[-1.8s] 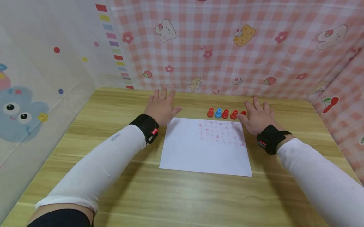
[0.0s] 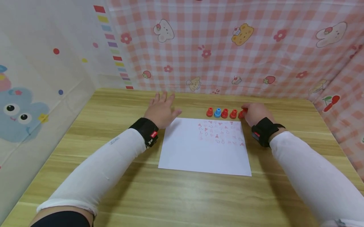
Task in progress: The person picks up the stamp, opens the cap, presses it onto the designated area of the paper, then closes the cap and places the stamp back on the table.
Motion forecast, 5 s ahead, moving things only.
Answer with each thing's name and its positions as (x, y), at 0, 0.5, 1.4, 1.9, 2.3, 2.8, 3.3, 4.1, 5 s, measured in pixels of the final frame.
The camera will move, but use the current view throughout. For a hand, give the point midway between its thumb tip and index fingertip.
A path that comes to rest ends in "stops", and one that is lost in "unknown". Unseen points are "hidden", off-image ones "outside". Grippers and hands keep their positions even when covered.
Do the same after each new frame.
red stamp: (242, 114) (223, 104) (192, 119) (191, 121) (191, 121) (190, 122) (192, 120) (195, 114) (193, 118)
red stamp cap: hidden (219, 105) (187, 120) (187, 121) (187, 122) (186, 122) (184, 119) (177, 116) (178, 117)
left hand: (177, 102) (184, 104) (189, 120) (188, 121) (187, 122) (187, 123) (185, 120) (179, 116) (179, 117)
right hand: (239, 110) (221, 104) (189, 119) (189, 120) (189, 121) (188, 122) (190, 119) (193, 113) (193, 116)

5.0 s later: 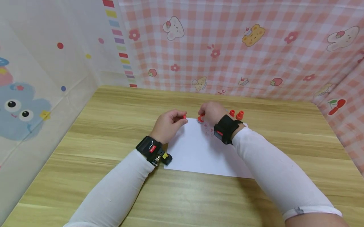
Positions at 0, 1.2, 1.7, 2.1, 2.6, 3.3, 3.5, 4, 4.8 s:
red stamp cap: (185, 117) (185, 117) (185, 118) (185, 118) (186, 120) (193, 122) (194, 123) stops
left hand: (186, 117) (187, 118) (187, 118) (187, 119) (187, 120) (193, 123) (195, 123) stops
right hand: (199, 117) (197, 118) (198, 118) (197, 119) (200, 113) (202, 123) (201, 124) (201, 124) (198, 126)

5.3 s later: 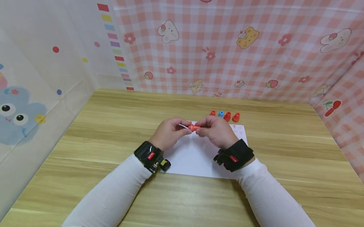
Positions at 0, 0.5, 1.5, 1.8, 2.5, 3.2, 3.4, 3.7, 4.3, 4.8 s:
red stamp: (194, 128) (194, 128) (194, 129) (194, 129) (213, 123) (255, 124) (258, 126) (259, 129) stops
red stamp cap: (190, 127) (190, 128) (190, 129) (190, 129) (209, 124) (252, 126) (256, 128) (257, 131) hidden hidden
left hand: (191, 128) (191, 128) (191, 130) (191, 130) (188, 124) (182, 123) stops
right hand: (194, 128) (194, 128) (194, 130) (194, 129) (212, 122) (250, 120) (253, 123) (254, 124) (252, 124) (237, 115)

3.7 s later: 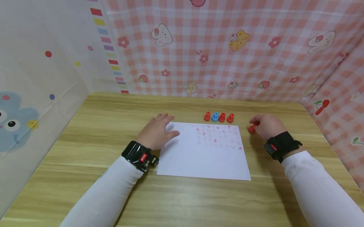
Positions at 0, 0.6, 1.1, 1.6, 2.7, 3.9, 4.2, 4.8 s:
red stamp: (230, 118) (230, 118) (230, 118) (230, 118) (231, 116) (208, 122) (204, 124) (195, 129)
red stamp cap: hidden hidden hidden hidden hidden (205, 123) (200, 124) (191, 130)
right hand: (248, 124) (246, 124) (231, 116) (227, 114) (228, 113) (207, 120) (202, 123) (193, 127)

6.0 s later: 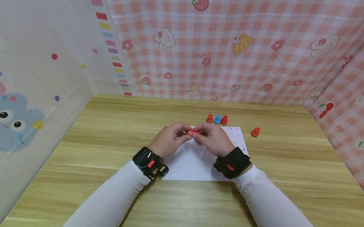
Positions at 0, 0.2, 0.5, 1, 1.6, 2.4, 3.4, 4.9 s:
red stamp: (193, 133) (193, 134) (193, 134) (193, 134) (192, 134) (193, 135) (201, 127) (196, 127)
red stamp cap: (189, 133) (189, 134) (188, 134) (188, 134) (188, 134) (188, 135) (180, 124) (180, 126)
left hand: (192, 134) (191, 134) (191, 135) (190, 135) (190, 135) (190, 135) (182, 126) (181, 128)
right hand: (191, 133) (191, 133) (191, 134) (191, 134) (191, 134) (191, 134) (197, 126) (192, 126)

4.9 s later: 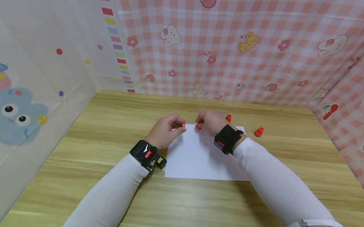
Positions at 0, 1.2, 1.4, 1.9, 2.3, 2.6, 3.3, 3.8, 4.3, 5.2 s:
red stamp: (199, 126) (199, 128) (199, 128) (199, 129) (198, 128) (198, 128) (198, 128) (198, 129) (198, 129) (204, 120)
right hand: (196, 124) (195, 126) (195, 126) (195, 126) (195, 127) (195, 127) (196, 126) (195, 126) (196, 127) (204, 120)

